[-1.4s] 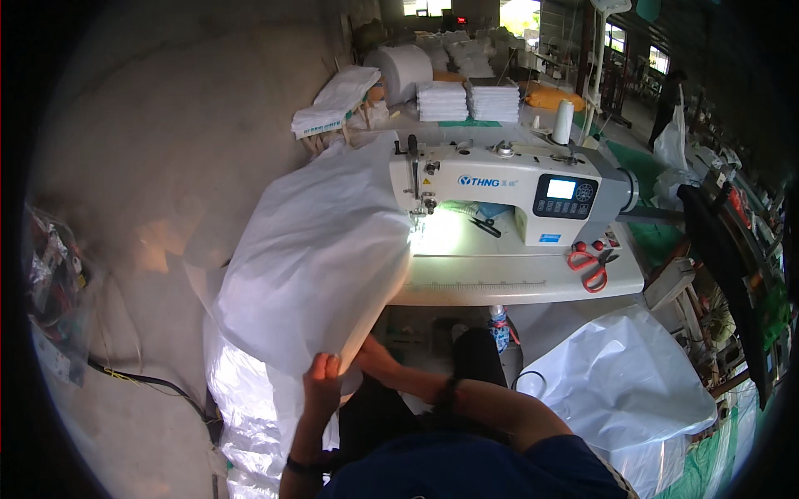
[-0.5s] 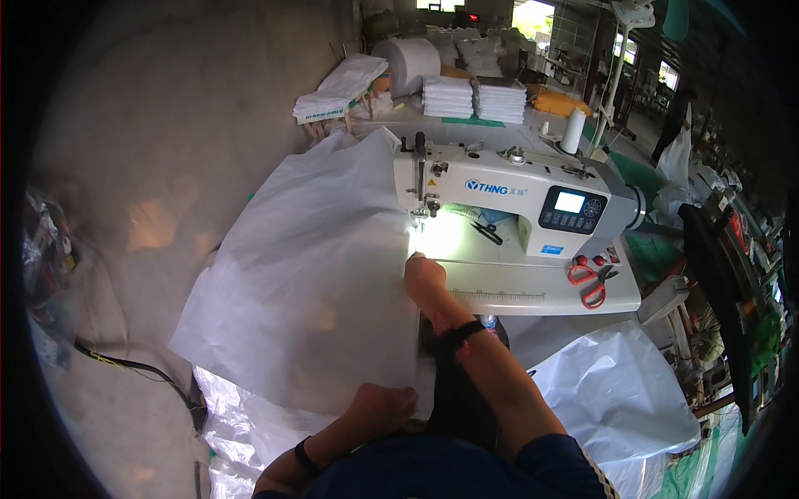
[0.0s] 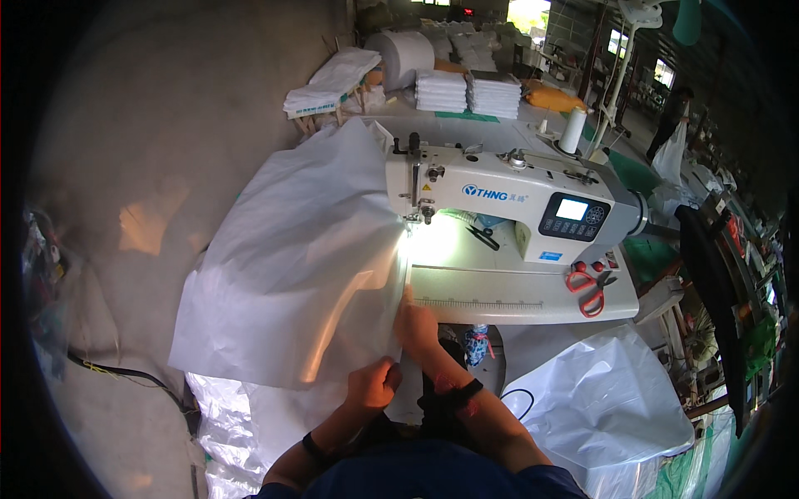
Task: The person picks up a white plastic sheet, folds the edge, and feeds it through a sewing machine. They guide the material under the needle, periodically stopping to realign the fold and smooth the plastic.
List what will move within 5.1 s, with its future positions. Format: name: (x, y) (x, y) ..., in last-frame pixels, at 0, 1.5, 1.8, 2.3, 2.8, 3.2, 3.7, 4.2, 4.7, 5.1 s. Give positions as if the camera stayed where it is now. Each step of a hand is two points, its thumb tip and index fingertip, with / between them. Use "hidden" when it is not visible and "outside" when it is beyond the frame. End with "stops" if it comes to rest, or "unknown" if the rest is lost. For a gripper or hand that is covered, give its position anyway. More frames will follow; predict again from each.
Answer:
white plastic sheet: (306, 268) (306, 249) (305, 245) (307, 210) (302, 225) (301, 270) (301, 271) (296, 269) (301, 271) (307, 267)
left hand: (394, 371)/(391, 371) (310, 284)/(303, 259) (264, 319)/(251, 297) (254, 240)/(264, 237) (260, 249)/(267, 243) (261, 277)/(262, 271) (317, 280)/(307, 270) (307, 282)/(298, 274) (381, 347)/(378, 348) (389, 343)/(387, 338)
right hand: (404, 309)/(413, 288) (363, 332)/(364, 324) (338, 312)/(338, 300) (292, 277)/(290, 263) (279, 345)/(289, 324) (346, 406)/(341, 409) (347, 380)/(338, 378) (366, 378)/(357, 375) (390, 381)/(386, 383) (393, 322)/(390, 324)

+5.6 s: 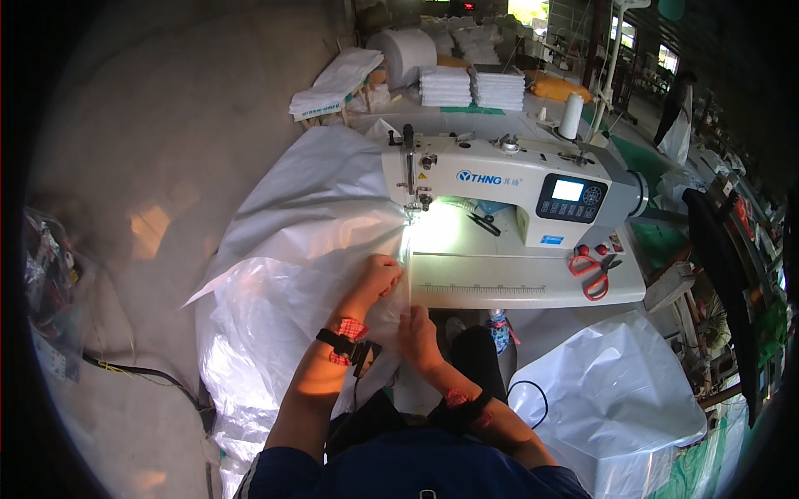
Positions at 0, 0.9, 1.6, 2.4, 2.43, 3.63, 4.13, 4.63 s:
white plastic sheet: (312, 256) (308, 261) (318, 252) (306, 252) (308, 251) (290, 257) (300, 279) (308, 285)
left hand: (404, 267)/(401, 274) (397, 285)/(393, 279) (330, 246)/(325, 232) (317, 283)/(307, 266) (317, 283)/(308, 265) (335, 349)/(328, 331) (346, 351)/(333, 327) (382, 396)/(368, 384)
right hand: (405, 313)/(410, 312) (413, 264)/(418, 259) (412, 255)/(414, 258) (382, 354)/(389, 341) (377, 351)/(381, 335) (339, 356)/(337, 358) (366, 368)/(374, 360) (391, 430)/(385, 429)

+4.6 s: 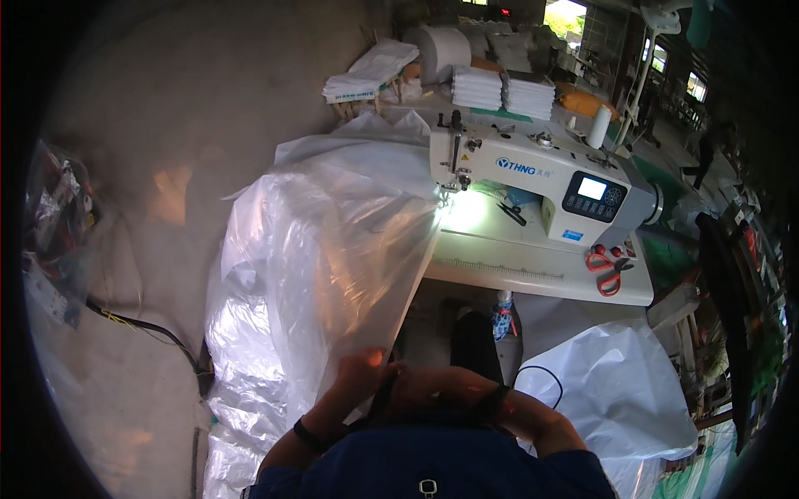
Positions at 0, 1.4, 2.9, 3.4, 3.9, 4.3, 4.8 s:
white plastic sheet: (337, 249) (322, 243) (355, 228) (339, 214) (332, 250) (348, 233) (343, 250)
left hand: (398, 366)/(384, 353) (415, 349)/(414, 344) (322, 106)/(337, 91) (418, 363)/(417, 353) (292, 198)/(265, 193) (218, 214)/(219, 225) (376, 248)/(371, 222)
right hand: (400, 403)/(394, 403) (426, 314)/(422, 305) (425, 329)/(426, 331) (434, 282)/(409, 284) (466, 310)/(454, 309) (444, 300)/(437, 306) (429, 281)/(430, 289)

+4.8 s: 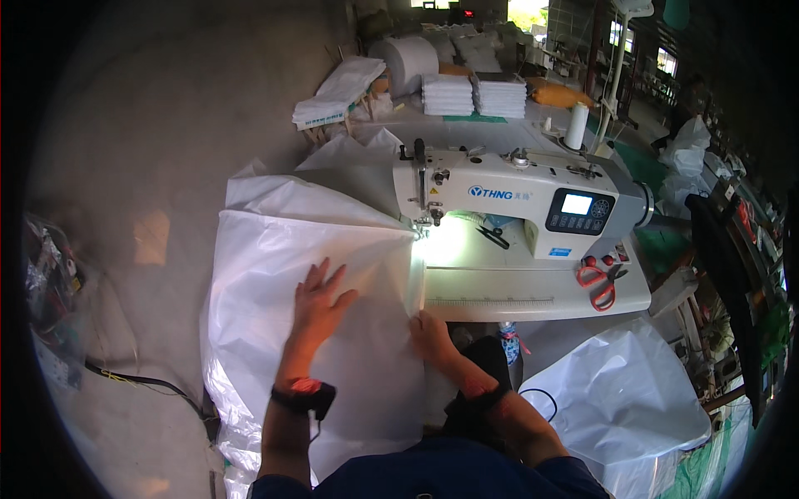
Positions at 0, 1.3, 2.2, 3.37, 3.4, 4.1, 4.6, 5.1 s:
white plastic sheet: (318, 299) (308, 301) (312, 284) (323, 291) (321, 292) (315, 294) stops
left hand: (350, 296)/(341, 268) (380, 332)/(373, 321) (405, 253)/(413, 243) (410, 302)/(401, 296) (407, 300)/(398, 295) (413, 329)/(400, 323) (402, 326)/(392, 315) (377, 315)/(374, 314)
right hand: (410, 319)/(413, 326) (392, 369)/(389, 360) (414, 260)/(427, 254) (431, 291)/(433, 290) (433, 291)/(435, 290) (396, 368)/(395, 372) (385, 354)/(382, 339) (413, 325)/(384, 325)

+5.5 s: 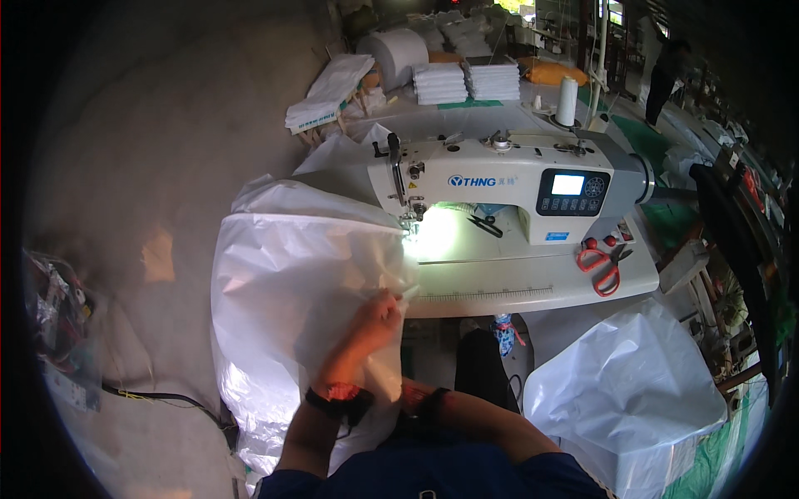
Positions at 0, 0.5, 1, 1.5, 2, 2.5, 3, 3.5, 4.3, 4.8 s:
white plastic sheet: (306, 287) (307, 294) (326, 288) (315, 261) (307, 249) (294, 269) (294, 271) (299, 262) (308, 255) (302, 253)
left hand: (395, 308)/(393, 307) (409, 291)/(395, 297) (337, 237)/(336, 232) (334, 171)/(335, 168) (363, 177)/(367, 164) (393, 242)/(394, 232) (394, 234)/(393, 228) (402, 241)/(405, 230) (406, 254)/(400, 234) (404, 264)/(399, 237)
right hand: (398, 332)/(378, 335) (395, 358)/(390, 357) (423, 357)/(427, 351) (382, 307)/(382, 281) (379, 301)/(382, 293) (390, 315)/(379, 295) (393, 322)/(382, 300) (381, 317)/(372, 305) (636, 153)/(639, 163) (655, 183)/(655, 184)

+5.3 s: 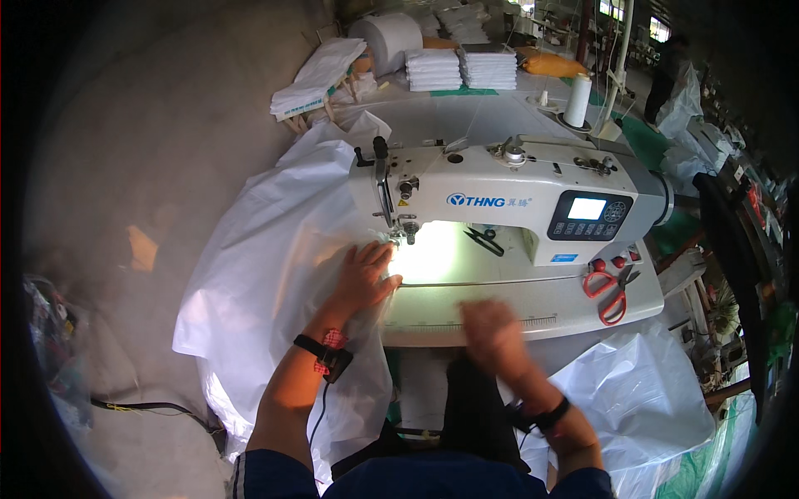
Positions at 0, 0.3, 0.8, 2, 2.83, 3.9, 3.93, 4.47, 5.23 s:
white plastic sheet: (281, 274) (280, 282) (280, 283) (281, 303) (288, 328) (282, 316) (283, 315) (292, 314) (296, 315)
left hand: (398, 280)/(390, 248) (398, 278)/(389, 246) (401, 274)/(391, 241) (260, 331)/(262, 316) (406, 438)/(398, 430) (344, 260)/(340, 263) (342, 256)/(339, 260) (397, 325)/(394, 320) (396, 262)/(402, 255)
right hand: (472, 327)/(467, 308) (378, 367)/(382, 365) (370, 361)/(368, 365) (388, 361)/(383, 361) (395, 360)/(387, 366) (394, 266)/(406, 257) (391, 262)/(403, 253) (419, 335)/(432, 338) (409, 264)/(420, 258)

